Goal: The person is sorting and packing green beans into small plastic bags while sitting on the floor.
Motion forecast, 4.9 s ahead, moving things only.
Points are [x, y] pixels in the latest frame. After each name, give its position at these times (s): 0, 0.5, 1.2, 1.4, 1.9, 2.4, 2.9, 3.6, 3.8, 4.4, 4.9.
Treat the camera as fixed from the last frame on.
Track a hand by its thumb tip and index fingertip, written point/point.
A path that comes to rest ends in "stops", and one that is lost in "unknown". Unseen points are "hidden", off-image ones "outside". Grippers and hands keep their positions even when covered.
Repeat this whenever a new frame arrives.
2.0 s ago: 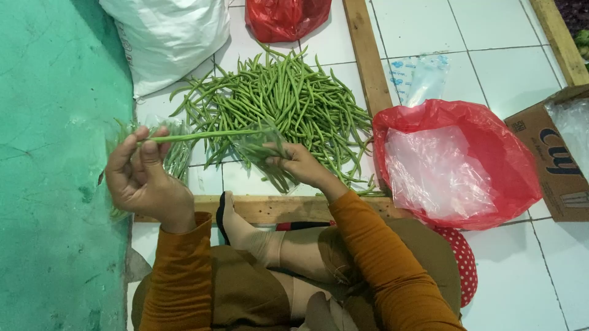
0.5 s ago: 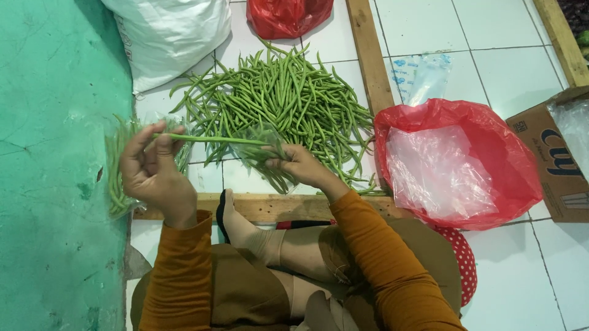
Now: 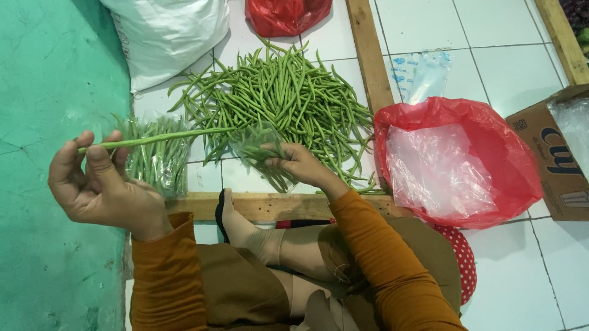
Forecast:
clear plastic bag of green beans: [261, 154] [263, 154] [261, 157] [261, 155] [258, 159] [257, 163] [266, 167] [282, 141] [278, 139] [277, 142] [282, 143]
green bean: [158, 138] [174, 140] [197, 138] [202, 138] [202, 141] [237, 149] [259, 161] hidden hidden hidden hidden
left hand: [91, 147]/[74, 147] [113, 142]/[99, 139] [143, 137]/[129, 134] [148, 137]/[136, 130] [154, 137]/[133, 125] [219, 133]/[208, 117] [260, 145]/[249, 141] [295, 161]/[286, 158] [288, 159]/[279, 153] [279, 152]/[271, 148] [278, 153]/[276, 146]
right hand: [269, 163]/[259, 148] [268, 163]/[259, 148] [269, 154]/[259, 145] [271, 154]/[260, 145] [262, 153]/[248, 141] [268, 158]/[253, 155] [270, 151]/[256, 147] [286, 128]/[277, 123] [277, 140]/[280, 130] [282, 141]/[279, 136] [273, 148]/[274, 140]

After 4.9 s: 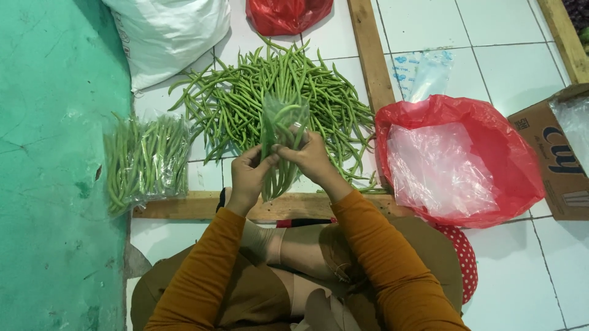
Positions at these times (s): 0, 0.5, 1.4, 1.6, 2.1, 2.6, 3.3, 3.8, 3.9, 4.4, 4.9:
clear plastic bag of green beans: [283, 143] [284, 141] [308, 128] [318, 123] [316, 122] [307, 127] [277, 154] [274, 158] [274, 158] [272, 159] [265, 166]
green bean: hidden hidden hidden hidden hidden hidden [171, 140] [215, 155] [219, 155] [228, 158] [235, 155]
left hand: [278, 152]/[277, 145] [269, 151]/[276, 146] [286, 160]/[284, 152] [272, 161]/[273, 155] [272, 156]/[267, 142] [259, 136]/[252, 140] [97, 139]/[82, 158] [169, 135]/[147, 157] [175, 136]/[153, 156] [199, 147]/[181, 165] [230, 154]/[180, 135]
right hand: [273, 147]/[274, 139] [275, 149]/[277, 134] [279, 126]/[291, 110] [297, 121]/[312, 106] [299, 123]/[312, 109] [289, 131]/[302, 116] [273, 162]/[265, 152] [266, 163]/[267, 161] [265, 163]/[265, 162] [266, 167]/[260, 157] [262, 173]/[253, 157]

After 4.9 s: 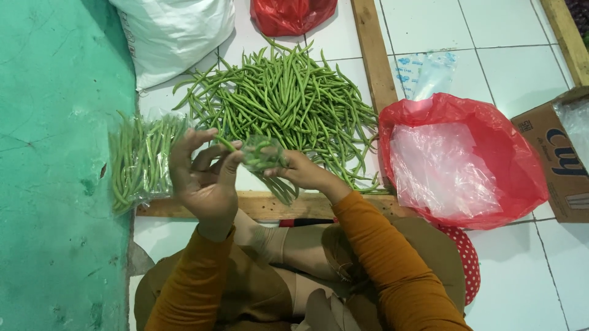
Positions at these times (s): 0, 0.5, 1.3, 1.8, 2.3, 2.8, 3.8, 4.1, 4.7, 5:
clear plastic bag of green beans: [269, 165] [267, 173] [283, 173] [279, 165] [236, 152] [144, 152] [136, 162] stops
green bean: [241, 154] [231, 157] [272, 142] hidden hidden hidden hidden hidden hidden hidden
left hand: [236, 153]/[188, 134] [215, 141]/[190, 125] [267, 152]/[267, 153] [272, 214]/[239, 170] [220, 182]/[217, 175] [106, 190]/[95, 199] [171, 193]/[147, 175] [186, 183]/[171, 162] [285, 106]/[264, 84] [297, 105]/[278, 87]
right hand: [266, 173]/[257, 157] [264, 179]/[252, 167] [272, 155]/[261, 149] [268, 155]/[258, 143] [209, 140]/[218, 125] [123, 121]/[134, 115] [154, 165]/[152, 144] [202, 147]/[201, 126] [288, 124]/[301, 81] [289, 125]/[296, 86]

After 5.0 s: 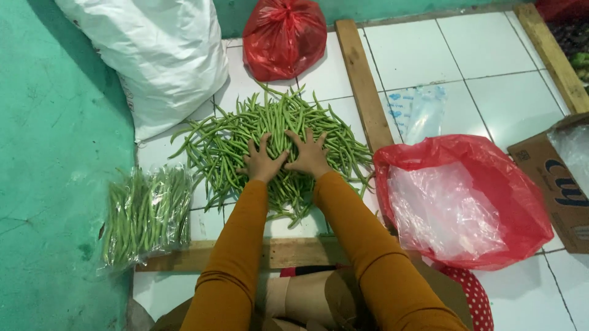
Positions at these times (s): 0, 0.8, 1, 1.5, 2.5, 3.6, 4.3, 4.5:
small clear plastic bag: hidden hidden hidden hidden hidden hidden [446, 158] [397, 156]
pile of loose green beans: [276, 145] [277, 154] [274, 159] [279, 162] [282, 156] stops
left hand: [288, 150]/[270, 133] [308, 214]/[293, 206] [325, 232]/[310, 218] [303, 234]/[296, 205] [323, 227]/[326, 217] [397, 222]/[406, 205] [404, 212]/[398, 182] [378, 200]/[361, 163]
right hand: [282, 168]/[287, 130] [321, 207]/[299, 185] [331, 211]/[305, 193] [332, 222]/[315, 197] [389, 208]/[389, 189] [424, 206]/[427, 200] [443, 172]/[442, 168] [400, 172]/[404, 159]

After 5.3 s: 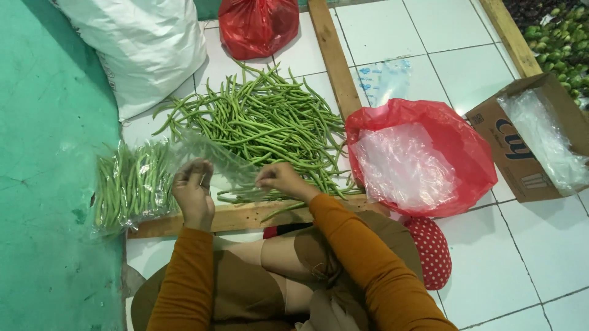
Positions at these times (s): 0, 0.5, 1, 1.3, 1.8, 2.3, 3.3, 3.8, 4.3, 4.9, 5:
small clear plastic bag: [216, 161] [210, 153] [224, 167] [229, 168] [251, 169] [257, 168] [254, 174] [249, 172] [253, 161] [240, 147] [239, 147]
green bean: hidden hidden [285, 148] [291, 125] [308, 120] [278, 140] [260, 157] [253, 159] hidden hidden hidden
left hand: [200, 161]/[198, 161] [207, 153]/[201, 158] [223, 160]/[220, 161] [229, 161]/[225, 162] [249, 169]/[244, 169] [250, 164]/[250, 180] [244, 165]/[251, 162] [240, 164]/[248, 160] [256, 170]/[257, 166] [239, 165]/[239, 161] [239, 166]/[238, 161]
right hand: [256, 186]/[254, 182] [302, 171]/[304, 162] [303, 158]/[299, 147] [305, 127]/[310, 116] [353, 100]/[347, 96] [289, 126]/[291, 119] [263, 156]/[259, 135] [264, 159]/[254, 142] [273, 143]/[270, 125] [299, 161]/[300, 153] [299, 165]/[302, 156]

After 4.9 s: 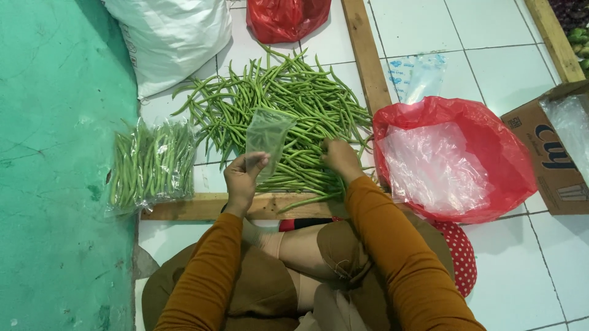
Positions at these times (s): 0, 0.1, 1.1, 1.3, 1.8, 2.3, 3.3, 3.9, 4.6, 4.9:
small clear plastic bag: [267, 138] [267, 138] [268, 140] [268, 140] [284, 145] [283, 150] [284, 156] [285, 159] [257, 149] [255, 151]
green bean: hidden hidden [359, 101] [350, 104] [316, 125] [293, 141] hidden hidden hidden hidden
left hand: [265, 157]/[265, 152] [265, 158]/[264, 152] [265, 158]/[263, 153] [266, 158]/[264, 153] [262, 156]/[270, 150] [263, 156]/[276, 152] [293, 173]/[291, 158] [292, 172]/[288, 162] [265, 159]/[265, 154] [264, 158]/[263, 157]
right hand: [323, 157]/[324, 148] [322, 161]/[325, 151] [378, 97]/[379, 90] [368, 99]/[369, 92] [315, 126]/[314, 118] [308, 127]/[299, 122] [300, 138]/[295, 135] [295, 145]/[294, 136] [318, 147]/[318, 139] [319, 162]/[321, 144]

